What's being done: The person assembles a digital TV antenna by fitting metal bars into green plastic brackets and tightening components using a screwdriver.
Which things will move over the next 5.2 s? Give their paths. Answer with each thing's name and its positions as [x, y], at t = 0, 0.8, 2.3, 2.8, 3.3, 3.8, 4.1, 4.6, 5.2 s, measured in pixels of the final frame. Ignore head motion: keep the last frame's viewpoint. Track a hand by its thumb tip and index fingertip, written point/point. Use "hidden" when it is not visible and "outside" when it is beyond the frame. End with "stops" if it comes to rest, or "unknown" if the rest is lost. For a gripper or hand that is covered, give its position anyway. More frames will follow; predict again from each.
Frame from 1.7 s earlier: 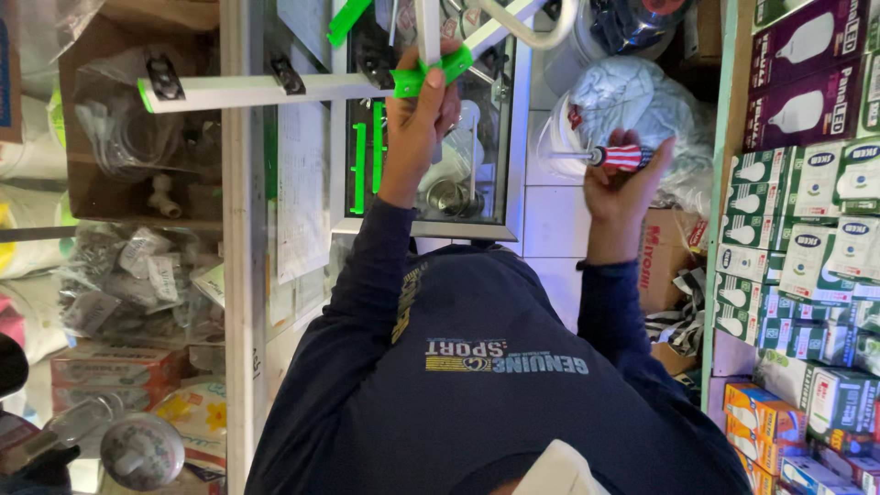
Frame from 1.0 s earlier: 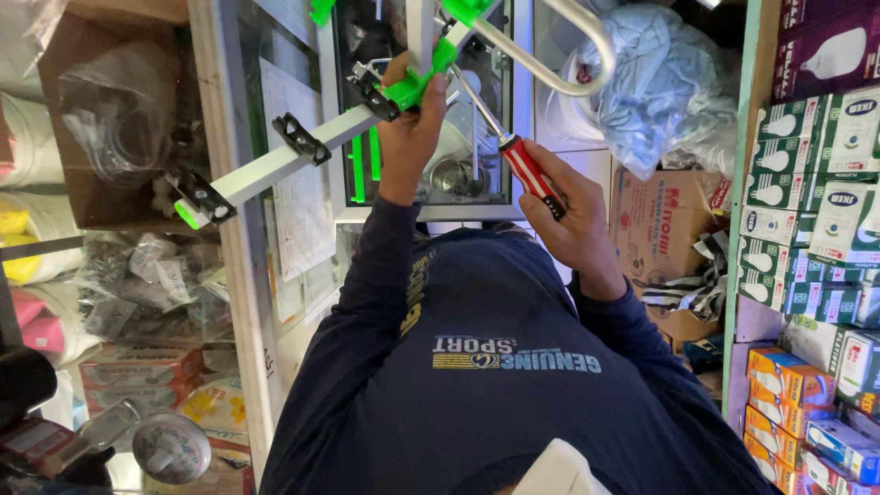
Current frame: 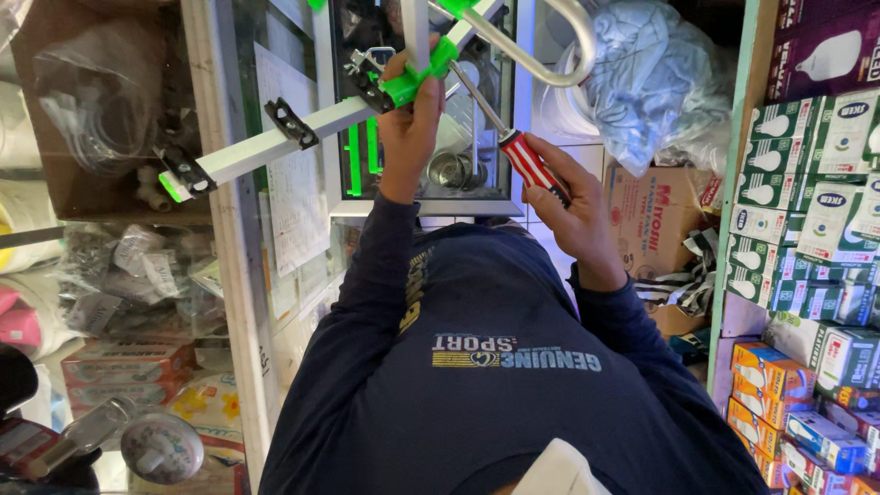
TV antenna with metal bars and green brackets: [418, 74] [416, 62] [414, 79] [411, 82] [411, 87] [412, 87] [414, 87] [410, 88] [409, 92]
screwdriver with stars-and-stripes handle: [512, 142] [534, 104] [508, 96] [508, 103] [504, 109] [506, 108] [506, 112] [503, 113] [499, 113]
left hand: [434, 78]/[428, 44] [413, 67]/[431, 62] [415, 89]/[417, 82] [412, 91]/[410, 82] [412, 99]/[409, 89] [413, 97]/[410, 89] [416, 98]/[417, 90] [412, 100]/[411, 90] [408, 100]/[410, 97]
right hand: [531, 190]/[531, 139] [562, 149]/[563, 123] [532, 137]/[558, 84] [557, 109]/[561, 66] [551, 122]/[551, 91] [558, 114]/[563, 81] [556, 123]/[559, 93] [548, 128]/[548, 100] [539, 144]/[543, 104]

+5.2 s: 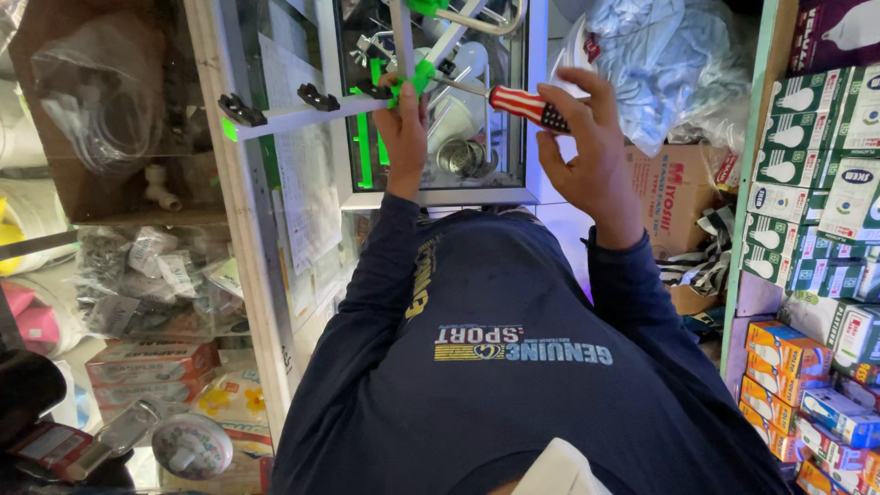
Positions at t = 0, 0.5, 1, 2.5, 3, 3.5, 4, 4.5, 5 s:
TV antenna with metal bars and green brackets: [407, 77] [409, 77] [408, 76] [410, 88] [400, 92] [405, 88] [424, 93] stops
screwdriver with stars-and-stripes handle: [500, 98] [502, 98] [502, 99] [502, 111] [500, 125] [458, 167] [450, 164] stops
left hand: [407, 86]/[409, 82] [409, 87]/[408, 81] [409, 86]/[410, 79] [412, 95]/[415, 90] [400, 95]/[401, 92] [405, 91]/[402, 86] [422, 93]/[428, 97] [431, 91]/[439, 109] [427, 91]/[436, 94]
right hand: [544, 129]/[547, 87] [554, 132]/[571, 77] [549, 134]/[558, 83] [541, 130]/[555, 95] [529, 143]/[536, 124] [480, 187]/[482, 162] [468, 103]/[471, 100] [449, 86]/[457, 92] [448, 85]/[457, 85]

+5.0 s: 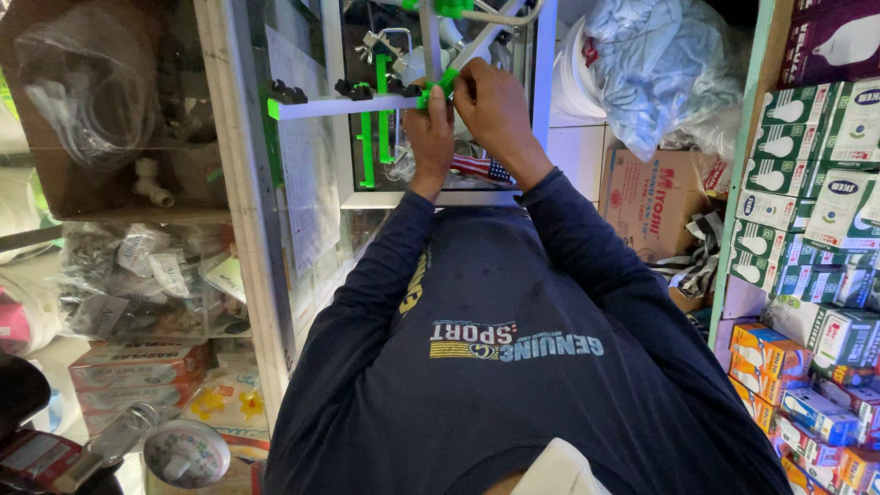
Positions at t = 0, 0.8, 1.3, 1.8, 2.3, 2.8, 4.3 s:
screwdriver with stars-and-stripes handle: [458, 164] [466, 164] [508, 149] [508, 122] [509, 117] [511, 112] [513, 104]
right hand: [457, 81]/[467, 82] [486, 184]/[499, 160] [526, 168]/[540, 153] [527, 148]/[543, 132] [546, 139]/[544, 125] [550, 122]/[564, 89] [564, 108]/[576, 62]

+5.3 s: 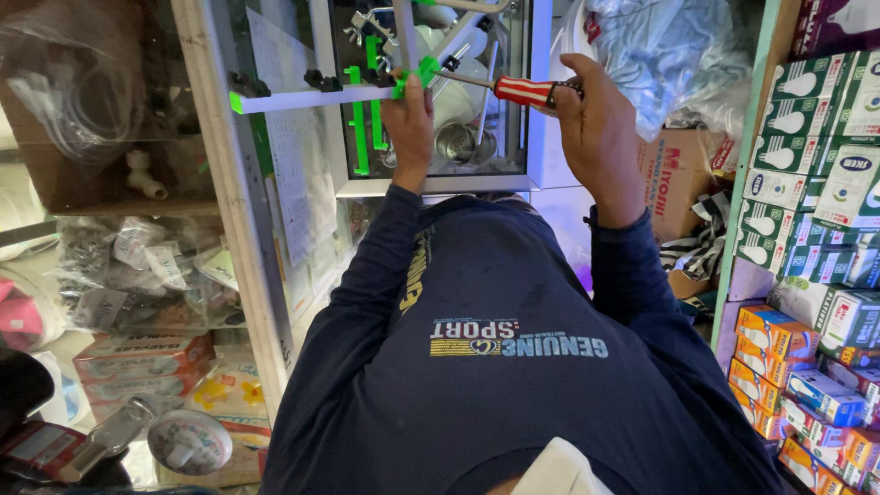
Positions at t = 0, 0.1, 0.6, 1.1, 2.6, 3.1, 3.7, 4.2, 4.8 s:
TV antenna with metal bars and green brackets: [413, 74] [412, 74] [413, 75] [411, 74] [422, 69] [428, 63] [432, 62] [434, 62] [423, 70]
screwdriver with stars-and-stripes handle: [503, 88] [503, 86] [503, 88] [504, 86] [453, 151] stops
left hand: [413, 77]/[424, 84] [413, 76]/[422, 84] [413, 78]/[420, 80] [410, 77]/[417, 78] [421, 71]/[436, 78] [431, 67]/[441, 92] [437, 69]/[445, 81] [439, 63]/[451, 84] [427, 72]/[436, 80]
right hand: [558, 90]/[565, 56] [554, 95]/[563, 52] [542, 96]/[558, 45] [537, 112]/[564, 55] [458, 80]/[464, 76] [449, 66]/[459, 69] [453, 66]/[465, 65] [465, 70]/[465, 63] [465, 175]/[472, 141]

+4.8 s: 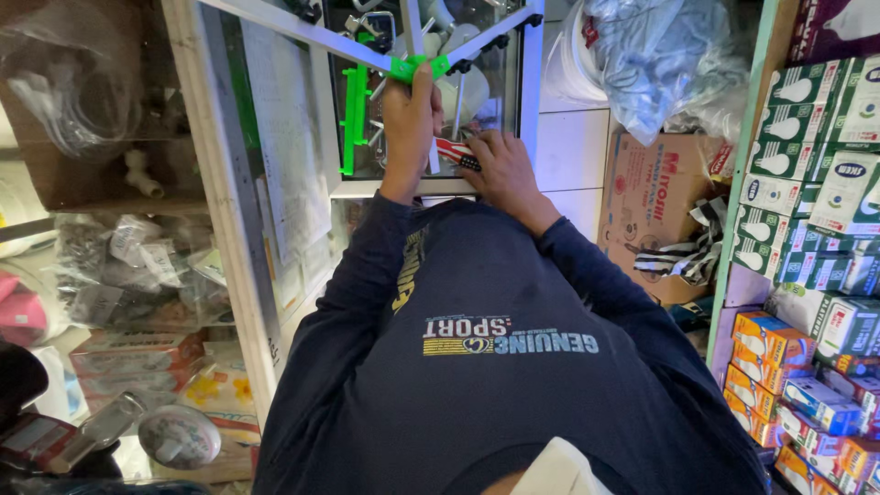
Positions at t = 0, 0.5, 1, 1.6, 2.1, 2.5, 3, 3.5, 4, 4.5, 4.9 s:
TV antenna with metal bars and green brackets: [418, 66] [407, 63] [410, 68] [418, 77] [422, 80] stops
screwdriver with stars-and-stripes handle: [443, 146] [542, 94] [515, 73] [507, 75] [504, 77] [506, 76] [511, 76] [498, 82] [500, 81] [494, 82] [503, 77]
left hand: [423, 68]/[432, 76] [417, 75]/[420, 82] [379, 68]/[418, 70] [413, 69]/[433, 80] [421, 65]/[441, 82] stops
right hand: [461, 174]/[467, 139] [587, 117]/[606, 87] [567, 81]/[585, 52] [557, 81]/[583, 43] [560, 73]/[572, 15] [567, 66]/outside [556, 46]/outside [547, 69]/outside [546, 68]/[543, 3] [533, 89]/[544, 2] [546, 65]/[558, 0]

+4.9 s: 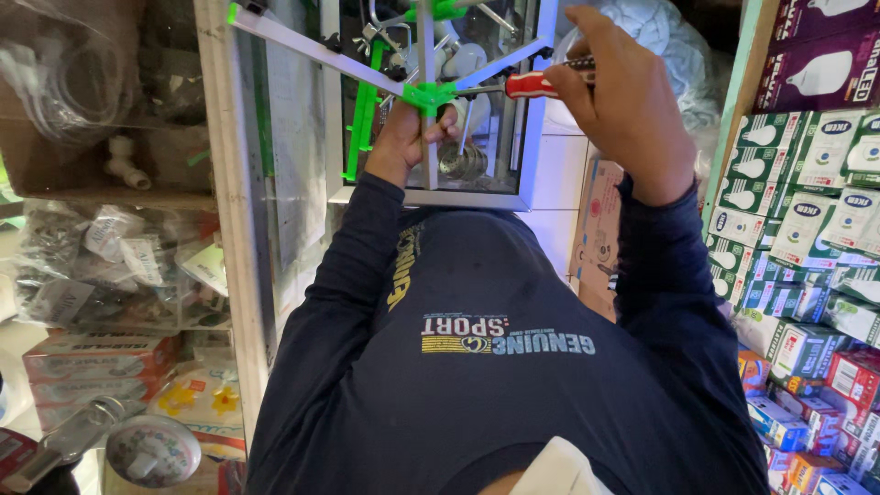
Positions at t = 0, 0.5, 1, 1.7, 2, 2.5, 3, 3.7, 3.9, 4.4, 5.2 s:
screwdriver with stars-and-stripes handle: [517, 85] [517, 91] [533, 148] [459, 163] stops
right hand: [553, 81]/[570, 23] [538, 112]/[546, 47] [556, 161]/[560, 140] [479, 181]/[480, 159] [483, 132]/[487, 112] [453, 90]/[464, 88] [456, 90]/[461, 83] stops

